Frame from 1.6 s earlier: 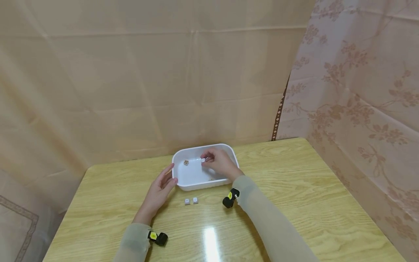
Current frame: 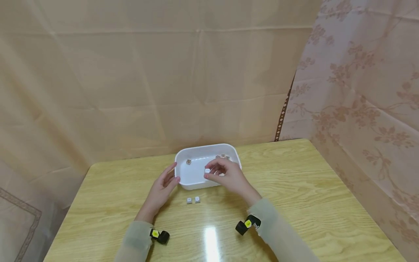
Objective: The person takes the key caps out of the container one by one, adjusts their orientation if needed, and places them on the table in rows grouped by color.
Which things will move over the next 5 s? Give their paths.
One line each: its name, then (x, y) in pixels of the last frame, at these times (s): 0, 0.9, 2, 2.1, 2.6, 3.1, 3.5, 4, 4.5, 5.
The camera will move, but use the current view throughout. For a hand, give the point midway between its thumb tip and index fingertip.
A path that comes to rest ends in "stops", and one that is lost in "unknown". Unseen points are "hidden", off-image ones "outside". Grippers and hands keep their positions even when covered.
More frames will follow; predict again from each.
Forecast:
white key cap: (208, 171) (210, 190) (207, 196) stops
right hand: (206, 172) (208, 191) (206, 197) stops

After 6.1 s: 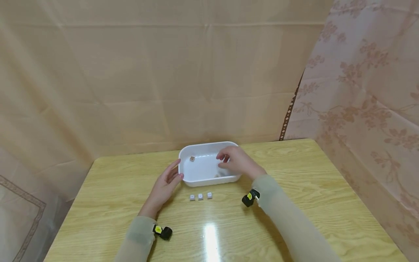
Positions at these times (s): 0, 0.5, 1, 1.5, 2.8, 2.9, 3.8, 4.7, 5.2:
white key cap: hidden hidden (215, 163) (214, 161) (217, 187) (218, 190) (218, 193) stops
right hand: (219, 163) (220, 166) (215, 164) (213, 163) (216, 188) (217, 191) stops

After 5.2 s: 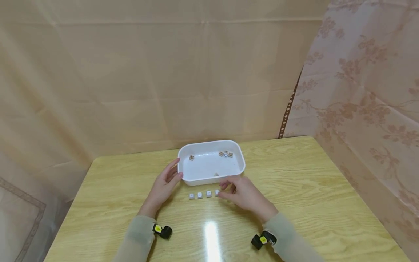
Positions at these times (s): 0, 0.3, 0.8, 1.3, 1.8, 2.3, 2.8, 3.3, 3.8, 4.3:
white key cap: (226, 156) (226, 156) (223, 157) (220, 158) (218, 159) (214, 160) (214, 160) (213, 162) (211, 157) (213, 160)
right hand: (218, 191) (220, 171) (220, 153) (224, 157) (220, 160) (214, 160) stops

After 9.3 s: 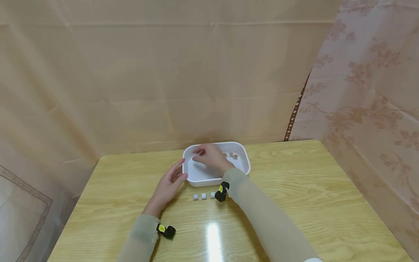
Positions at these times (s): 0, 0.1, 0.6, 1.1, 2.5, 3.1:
beige key cap: hidden hidden (196, 157) (195, 159) (194, 153) (202, 168)
right hand: (194, 155) (193, 156) (193, 159) (194, 160) (192, 153) (201, 169)

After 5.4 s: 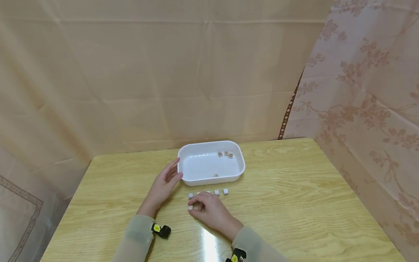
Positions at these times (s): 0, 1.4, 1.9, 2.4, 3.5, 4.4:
right hand: (189, 209) (191, 205) (209, 176) (217, 150) (218, 157) (213, 161)

